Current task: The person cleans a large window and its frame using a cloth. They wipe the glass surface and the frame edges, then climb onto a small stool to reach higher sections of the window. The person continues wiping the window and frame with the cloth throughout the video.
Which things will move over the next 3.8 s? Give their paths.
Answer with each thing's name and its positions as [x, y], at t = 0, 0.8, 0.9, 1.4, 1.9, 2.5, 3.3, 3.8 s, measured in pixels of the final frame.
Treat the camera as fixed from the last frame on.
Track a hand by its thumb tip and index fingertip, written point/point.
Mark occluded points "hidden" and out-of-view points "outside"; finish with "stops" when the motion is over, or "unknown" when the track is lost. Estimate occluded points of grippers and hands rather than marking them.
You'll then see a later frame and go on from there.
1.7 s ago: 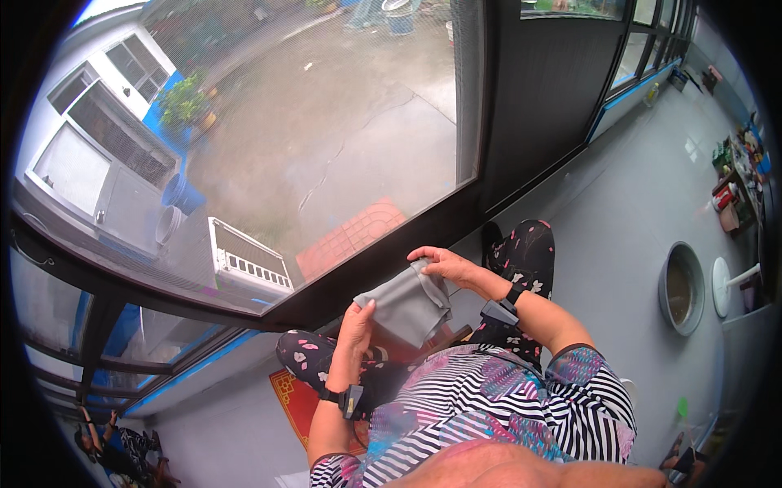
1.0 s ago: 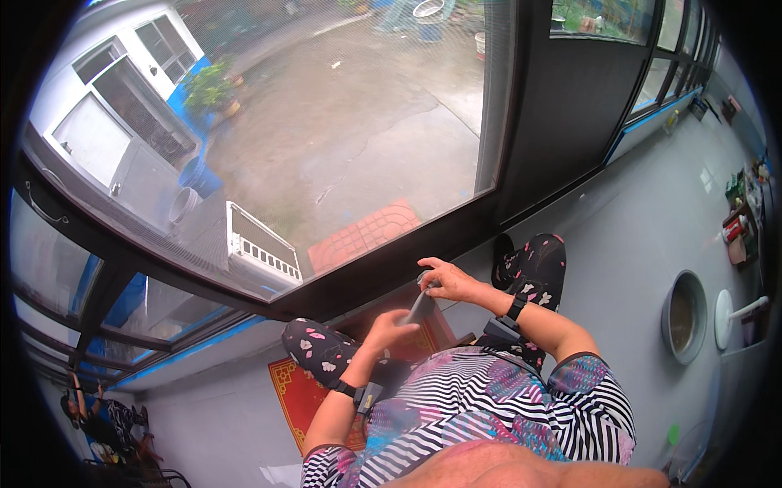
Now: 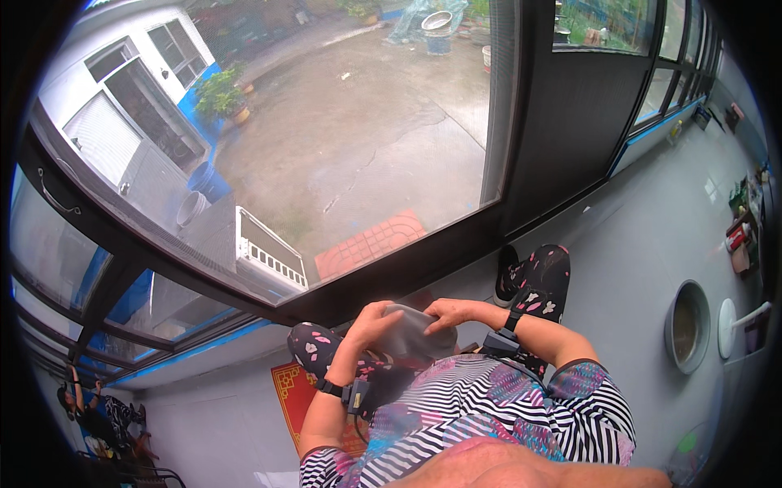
gray cleaning cloth: [415, 335] [438, 315] [430, 308] [460, 305] [490, 296] [515, 313] [530, 265] [523, 270]
wooden stool with woven seat: [468, 349] [468, 349] [468, 349] [468, 349] [468, 349] [479, 370] [488, 379] [472, 389]
left hand: [404, 315]/[402, 316] [427, 315]/[424, 306] [425, 306]/[422, 307] [452, 318]/[460, 312] [453, 332]/[454, 336] [474, 369]/[466, 363] [487, 370]/[468, 373] [478, 371]/[460, 371]
right hand: [427, 334]/[421, 327] [444, 295]/[436, 289] [453, 292]/[448, 284] [462, 290]/[451, 297] [494, 288]/[488, 286] [521, 306]/[515, 302] [534, 258]/[526, 258] [527, 263]/[516, 266]

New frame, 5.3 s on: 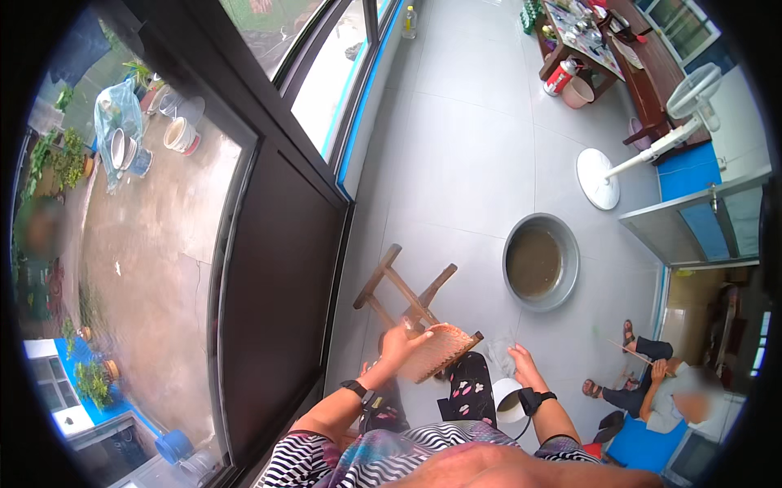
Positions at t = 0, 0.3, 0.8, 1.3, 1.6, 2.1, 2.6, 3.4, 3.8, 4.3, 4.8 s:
gray cleaning cloth: [501, 356] [518, 324] [547, 206] [534, 134] [521, 110] [515, 89] [453, 84] [441, 115] [440, 116] [441, 121] [434, 119]
wooden stool with woven seat: [428, 335] [447, 282] [477, 144] [467, 71] [460, 64] [471, 91] [476, 130] [479, 128] [478, 130] [465, 133] [460, 130]
left hand: [433, 321]/[421, 311] [443, 279]/[427, 279] [460, 148]/[450, 159] [466, 71]/[455, 85] [459, 63]/[450, 79] [453, 94]/[456, 106] [444, 145]/[451, 157] [452, 143]/[456, 154] [453, 142]/[458, 153] [451, 143]/[454, 155] [440, 149]/[437, 159]
right hand: [513, 338]/[510, 333] [520, 313]/[516, 310] [549, 199]/[544, 198] [534, 126]/[531, 129] [522, 105]/[520, 106] [512, 85]/[511, 91] [462, 85]/[458, 84] [448, 112]/[442, 113] [446, 111]/[440, 112] [444, 117]/[439, 119] [437, 115]/[432, 117]

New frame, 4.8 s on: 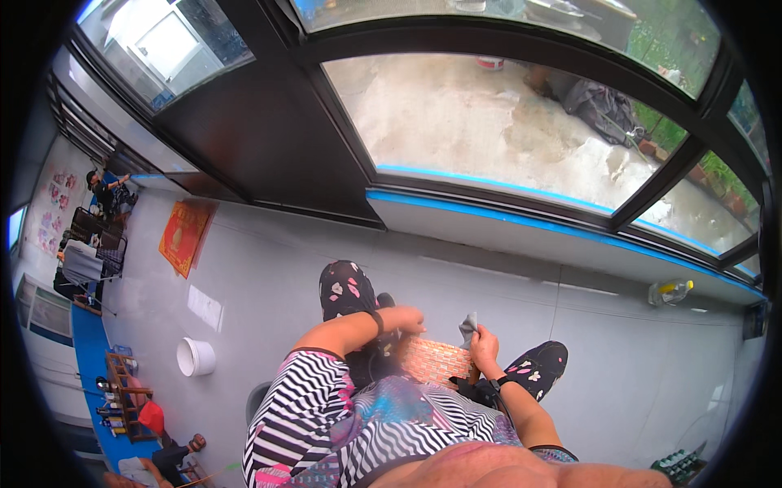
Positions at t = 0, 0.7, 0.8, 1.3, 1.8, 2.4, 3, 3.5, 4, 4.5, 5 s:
gray cleaning cloth: [469, 327] [516, 291] [539, 264] [470, 24] [419, 38] [500, 41] [570, 58] [574, 49] [525, 38] [337, 37] [323, 39]
left hand: [423, 330]/[413, 326] [409, 294]/[411, 268] [417, 291]/[418, 267] [448, 288]/[450, 272] [449, 289]/[450, 274] [440, 286]/[442, 270] [443, 275]/[448, 262] [610, 76]/[607, 53] [562, 59]/[550, 48] [370, 39]/[360, 35] [358, 38]/[351, 34]
right hand: [475, 332]/[475, 325] [516, 293]/[514, 290] [544, 269]/[539, 266] [466, 34]/[470, 17] [401, 35]/[424, 31] [490, 42]/[507, 34] [569, 63]/[583, 44] [511, 304]/[514, 295] [540, 311]/[540, 304] [531, 304]/[532, 298] [532, 297]/[533, 293]

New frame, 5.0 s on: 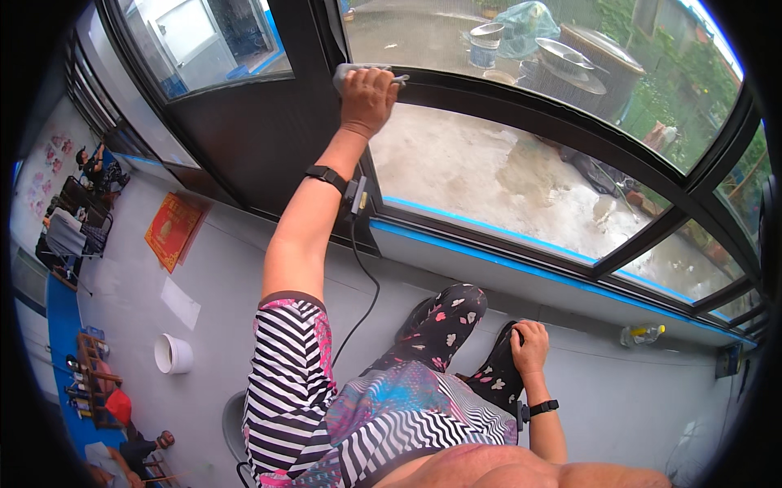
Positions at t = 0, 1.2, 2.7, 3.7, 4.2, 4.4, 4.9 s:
gray cleaning cloth: [364, 77] [628, 151] [486, 89] [364, 73] [534, 109] [577, 131] [636, 158]
left hand: [397, 83]/[391, 77] [647, 173]/[648, 163] [518, 109]/[515, 101] [381, 86]/[381, 78] [560, 129]/[558, 122] [602, 151]/[602, 142] [646, 177]/[657, 166]
right hand: [516, 332]/[518, 328] [522, 340]/[524, 336] [543, 337]/[537, 330] [510, 359]/[497, 361] [513, 362]/[508, 359] [509, 365]/[501, 361] [512, 368]/[504, 365]

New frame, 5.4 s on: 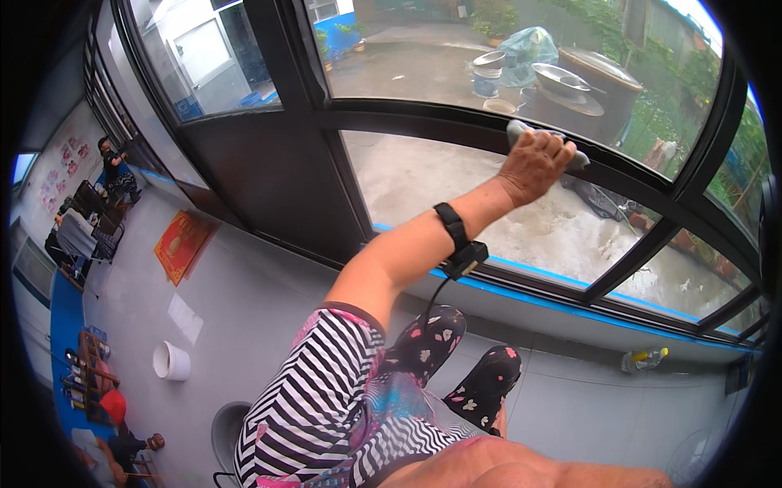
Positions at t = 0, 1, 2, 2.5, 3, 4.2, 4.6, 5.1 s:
gray cleaning cloth: [544, 143] [342, 108] [349, 69] [323, 78] [276, 56] [287, 112] [305, 127] [410, 127]
left hand: [559, 162]/[571, 148] [356, 120]/[357, 104] [358, 70]/[348, 58] [293, 64]/[298, 69] [249, 29]/[242, 26] [298, 121]/[288, 106] [324, 137]/[310, 119] [421, 155]/[417, 120]
right hand: [502, 393]/[491, 389] [504, 393]/[492, 391] [514, 412]/[507, 411] [513, 348]/[523, 337] [516, 343]/[524, 337] [520, 335]/[527, 333] [522, 340]/[528, 336] [525, 346]/[531, 342]

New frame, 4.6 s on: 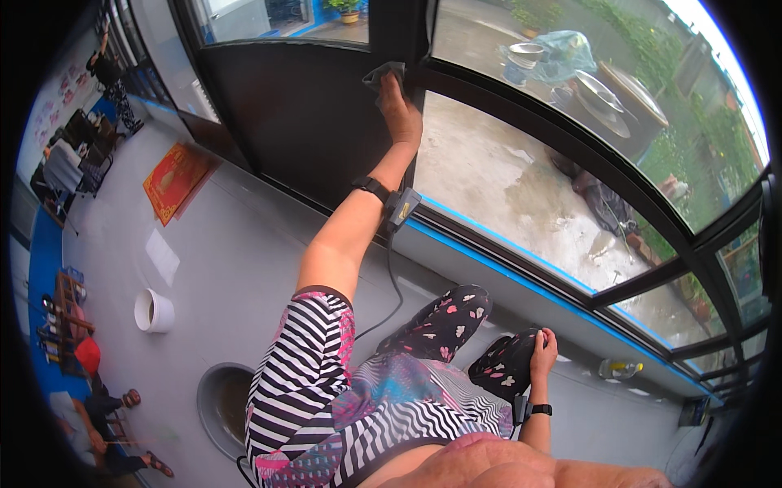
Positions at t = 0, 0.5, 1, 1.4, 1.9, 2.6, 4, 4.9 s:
gray cleaning cloth: [385, 78] [509, 117] [597, 179] [640, 234] [606, 206] [433, 119] [604, 241] [436, 110]
left hand: [403, 95]/[394, 71] [507, 145]/[521, 114] [581, 200]/[611, 190] [624, 243]/[644, 244] [587, 210]/[612, 217] [438, 136]/[438, 109] [595, 248]/[612, 251] [439, 130]/[440, 102]
right hand: [541, 332]/[544, 329] [543, 338]/[546, 335] [519, 339]/[528, 335] [524, 344]/[531, 342] [530, 346]/[534, 346] [528, 342]/[532, 340] [535, 346]/[537, 346] [527, 342]/[530, 341]

